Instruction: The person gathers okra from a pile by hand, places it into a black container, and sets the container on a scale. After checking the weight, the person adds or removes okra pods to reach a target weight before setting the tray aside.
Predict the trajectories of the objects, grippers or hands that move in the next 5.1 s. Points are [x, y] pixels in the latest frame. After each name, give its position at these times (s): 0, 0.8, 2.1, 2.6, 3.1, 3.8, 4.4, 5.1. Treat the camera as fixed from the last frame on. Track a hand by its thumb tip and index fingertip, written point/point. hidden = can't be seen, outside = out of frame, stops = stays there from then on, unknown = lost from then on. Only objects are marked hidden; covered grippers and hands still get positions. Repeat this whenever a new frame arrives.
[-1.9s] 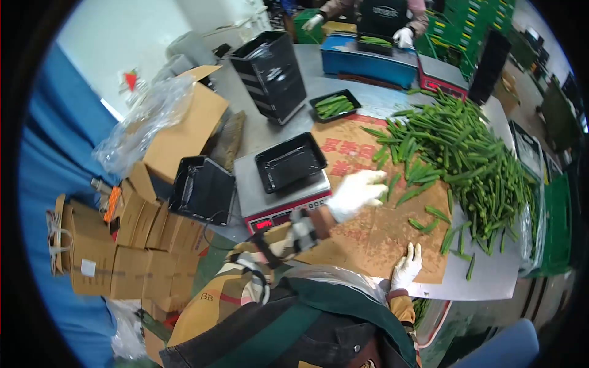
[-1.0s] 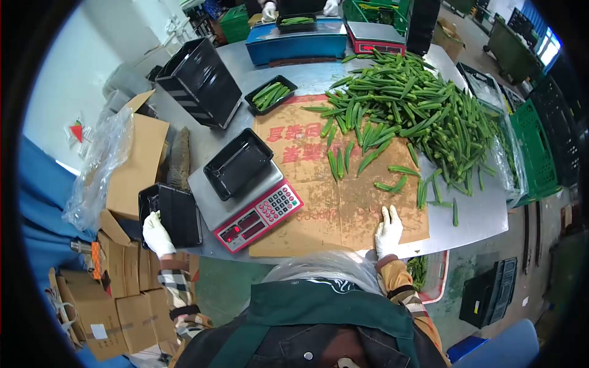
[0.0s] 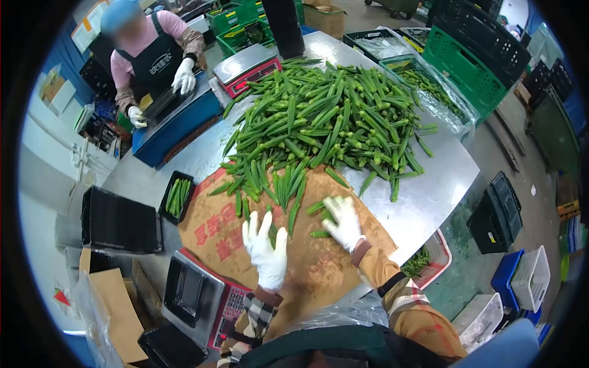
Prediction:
bunch of okra pods: hidden hidden hidden hidden hidden [276, 232] [288, 221] [303, 271]
left hand: [281, 234]/[267, 216] [337, 169]/[334, 136] [299, 312]/[292, 296] [287, 308]/[282, 297] [266, 288]/[261, 276] [277, 243]/[279, 237] [293, 229]/[283, 222] [306, 278]/[296, 271]
right hand: [328, 222]/[329, 200] [362, 156]/[374, 130] [314, 300]/[300, 278] [286, 269]/[291, 264] [319, 274]/[318, 265] [322, 260]/[319, 243] [337, 240]/[342, 226] [353, 241]/[358, 235]

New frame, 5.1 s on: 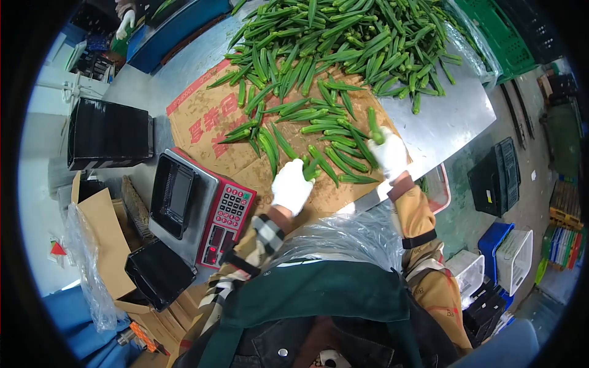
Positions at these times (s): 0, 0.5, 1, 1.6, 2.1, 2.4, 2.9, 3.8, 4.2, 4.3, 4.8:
black plastic tray: [172, 195] [172, 195] [172, 195] [172, 195] [172, 195] [172, 195] [172, 195] [172, 195] [172, 195] [172, 195] [190, 184]
bunch of okra pods: [309, 169] [281, 190] [288, 189] [286, 192] [299, 193] [303, 183] [243, 188] [173, 200] [173, 200] [173, 200] [190, 189]
left hand: [312, 177]/[302, 168] [289, 189]/[291, 175] [276, 182]/[293, 163] [279, 182]/[293, 168] [291, 184]/[304, 171] [308, 199]/[302, 171] [217, 202]/[232, 182] [137, 232]/[131, 223] [154, 236]/[150, 229] [158, 233]/[153, 227] [180, 224]/[171, 216]
right hand: [369, 141]/[374, 135] [348, 141]/[350, 132] [348, 143]/[352, 133] [392, 166]/[399, 160] [347, 174]/[342, 160] [309, 174]/[290, 174] [228, 228]/[221, 181] [358, 185]/[358, 162] [360, 192]/[362, 166] [360, 191]/[362, 167] [268, 189]/[254, 176]

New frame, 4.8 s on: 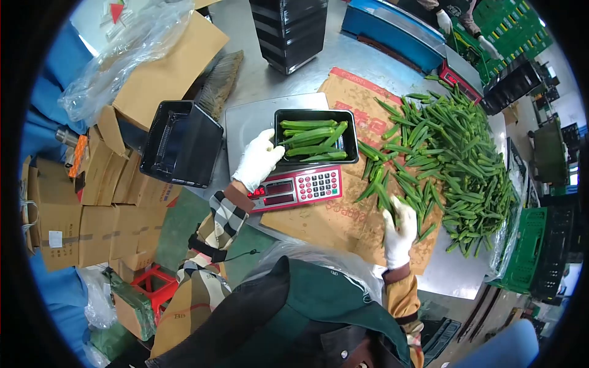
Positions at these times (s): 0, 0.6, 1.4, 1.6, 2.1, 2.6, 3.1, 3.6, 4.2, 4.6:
black plastic tray: [316, 136] [320, 140] [331, 124] [356, 90] [363, 71] stops
black plastic tray: hidden hidden hidden hidden hidden [178, 140] [155, 109] [289, 140] stops
bunch of okra pods: [313, 140] [318, 143] [330, 126] [356, 91] [363, 71] stops
bunch of okra pods: hidden hidden hidden hidden hidden hidden hidden hidden [380, 178] [388, 187]
left hand: [281, 150]/[276, 134] [283, 146]/[279, 131] [308, 131]/[311, 129] [341, 100]/[342, 100] [363, 76]/[356, 67] [187, 138]/[178, 131] [163, 129]/[164, 121] [352, 181]/[355, 165] [382, 188]/[377, 178] [390, 187]/[394, 178]
right hand: [385, 213]/[394, 199] [375, 238]/[380, 228] [382, 237]/[411, 224] [386, 236]/[410, 226] [389, 236]/[410, 227] [389, 237]/[411, 229] [392, 237]/[414, 228] [412, 244]/[426, 238] [411, 228]/[423, 219] [417, 230]/[423, 225]

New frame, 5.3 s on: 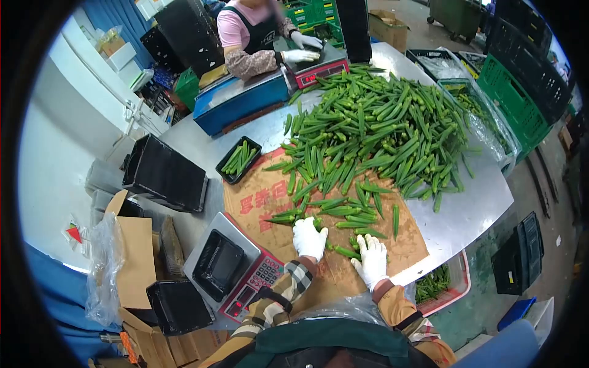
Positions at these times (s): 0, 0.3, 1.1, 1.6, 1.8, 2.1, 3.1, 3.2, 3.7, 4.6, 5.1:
bunch of okra pods: [317, 224] [318, 226] [334, 252] [263, 198] [285, 197] [272, 205] [368, 257] [369, 255] [375, 246] [311, 248] [315, 263]
small bunch of okra pods: hidden hidden hidden [397, 219] [397, 212] [384, 201] [419, 238] [412, 242] [389, 198] [378, 225] [349, 257]
left hand: [326, 231]/[311, 219] [326, 233]/[315, 235] [339, 260]/[338, 258] [282, 197]/[283, 202] [294, 199]/[292, 201] [285, 207]/[280, 205] [365, 255]/[382, 241] [362, 250]/[382, 236] [374, 239]/[376, 234] [299, 225]/[324, 220] [288, 239]/[322, 237]
right hand: [353, 261]/[360, 236] [343, 259]/[346, 240] [417, 282]/[421, 274] [395, 224]/[406, 214] [391, 219]/[401, 207] [376, 207]/[377, 201] [412, 241]/[412, 233] [404, 244]/[405, 236] [385, 203]/[389, 192] [378, 236]/[378, 223] [342, 258]/[341, 256]

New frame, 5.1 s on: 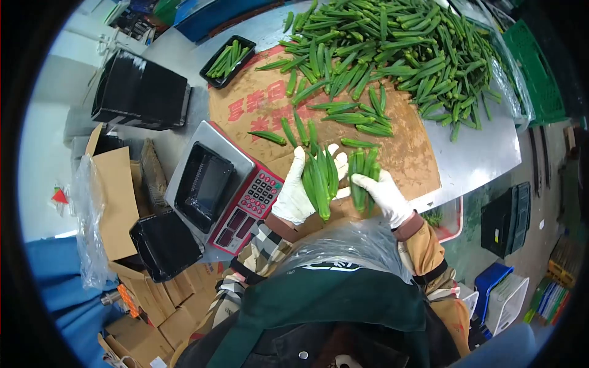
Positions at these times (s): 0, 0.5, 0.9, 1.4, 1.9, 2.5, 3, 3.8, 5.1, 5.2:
black plastic tray: [205, 186] [205, 186] [205, 186] [205, 186] [221, 181] [218, 184] [218, 184] [216, 152] [226, 59] [226, 59]
bunch of okra pods: [319, 179] [232, 184] [203, 186] [203, 186] [222, 184] [218, 185] [218, 185] [216, 154] [225, 57] [225, 57]
small bunch of okra pods: [364, 175] [238, 175] hidden hidden hidden hidden hidden hidden hidden hidden
single okra pod: hidden hidden [342, 153] [358, 145] [190, 197] hidden hidden hidden hidden hidden
single okra pod: hidden hidden hidden hidden hidden [314, 139] [222, 152] hidden hidden hidden
left hand: [292, 147]/[334, 147] [196, 160]/[218, 156] [150, 174]/[163, 165] [163, 215]/[170, 210] [199, 205]/[194, 197] [176, 213]/[171, 206] [185, 210]/[182, 204] [190, 176]/[199, 185] [137, 258]/[137, 256] [135, 254]/[132, 252]
right hand: [356, 176]/[353, 173] [222, 190]/[221, 183] [283, 162]/[281, 150] [373, 158]/[373, 147] [242, 178]/[227, 162] [324, 158]/[325, 153] [246, 156]/[241, 146] [351, 177]/[352, 175] stops

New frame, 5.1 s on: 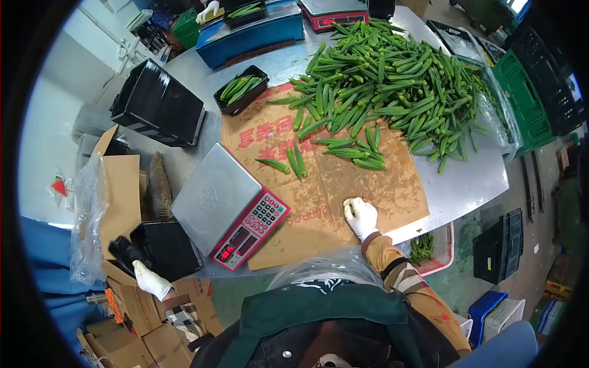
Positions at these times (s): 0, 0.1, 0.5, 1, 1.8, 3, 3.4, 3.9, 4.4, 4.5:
black plastic tray: [131, 255] [125, 244] [204, 203] [206, 199] stops
bunch of okra pods: [290, 164] [290, 164] [290, 164] [287, 159] [307, 157] [344, 135] [351, 140] [313, 118] [324, 148] [328, 152]
small bunch of okra pods: [366, 153] [366, 153] [366, 153] [375, 132] [377, 180] [391, 183] [362, 165] [367, 172] [343, 166] [348, 169]
left hand: [136, 260]/[136, 259] [137, 254]/[134, 252] [211, 210]/[210, 201] [275, 162]/[276, 160] [306, 164]/[302, 154] [335, 137]/[335, 130] [341, 141]/[341, 134] [317, 128]/[304, 117] [333, 150]/[335, 148] [337, 154]/[339, 151]
right hand: [346, 206]/[347, 204] [346, 206]/[347, 204] [372, 178]/[370, 177] [374, 137]/[381, 125] [378, 189]/[384, 167] [392, 191]/[402, 157] [368, 169]/[371, 152] [360, 166]/[364, 160] [337, 158]/[337, 151] [342, 162]/[341, 154]

